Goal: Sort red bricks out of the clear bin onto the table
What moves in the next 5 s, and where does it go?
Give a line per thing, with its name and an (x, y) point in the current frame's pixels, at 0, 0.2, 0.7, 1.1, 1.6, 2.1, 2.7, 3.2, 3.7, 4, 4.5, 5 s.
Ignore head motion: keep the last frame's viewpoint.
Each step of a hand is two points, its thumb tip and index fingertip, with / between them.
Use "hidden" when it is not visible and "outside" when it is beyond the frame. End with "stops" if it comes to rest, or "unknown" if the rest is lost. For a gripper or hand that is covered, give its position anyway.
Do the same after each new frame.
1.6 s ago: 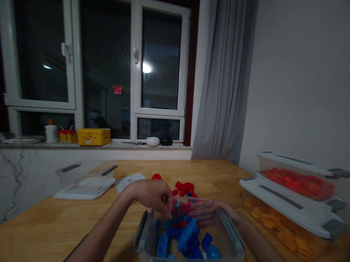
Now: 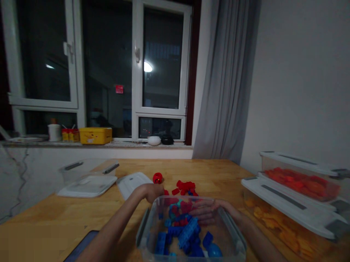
dark blue curved brick: hidden (164, 200) (182, 182) (178, 201) (172, 244) stops
left hand: (159, 208)/(157, 207) (160, 194)/(162, 196) (182, 184)/(180, 182) (176, 199)/(177, 198) (178, 198)/(177, 198) (172, 203)/(175, 203) (166, 204)/(172, 204) (160, 206)/(167, 204) (166, 206)/(166, 207) (165, 206)/(164, 207) (169, 208)/(165, 209) (166, 207)/(164, 208)

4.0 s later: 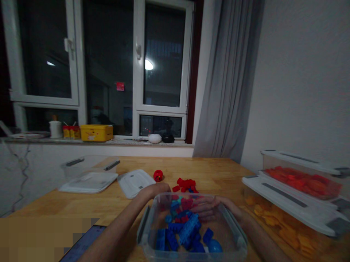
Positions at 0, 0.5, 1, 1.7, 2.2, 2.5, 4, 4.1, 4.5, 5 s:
long light blue brick: hidden hidden (171, 208) (176, 185) (193, 219) (191, 223) (189, 235) stops
mint green toy piece: (177, 202) (177, 202) (177, 202) hidden hidden hidden (177, 199) (176, 199) (176, 201) (178, 185)
left hand: (166, 203)/(164, 203) (169, 205)/(165, 205) (166, 203)/(165, 204) (175, 190)/(179, 179) (192, 227)/(198, 216) (193, 237)/(197, 224) (171, 198)/(173, 197) (171, 201)/(171, 201) (170, 202)/(171, 201) (176, 186)/(176, 185)

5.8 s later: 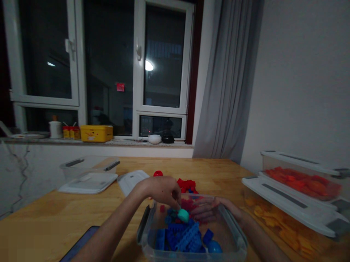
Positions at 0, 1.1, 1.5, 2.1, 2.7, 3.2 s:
mint green toy piece: (182, 215) (171, 229) stops
small dark blue brick: (172, 211) (172, 211) (171, 210) (176, 202) (183, 192) (181, 213)
left hand: (178, 209)/(180, 208) (166, 203)/(170, 204) (167, 205)/(168, 206) unknown

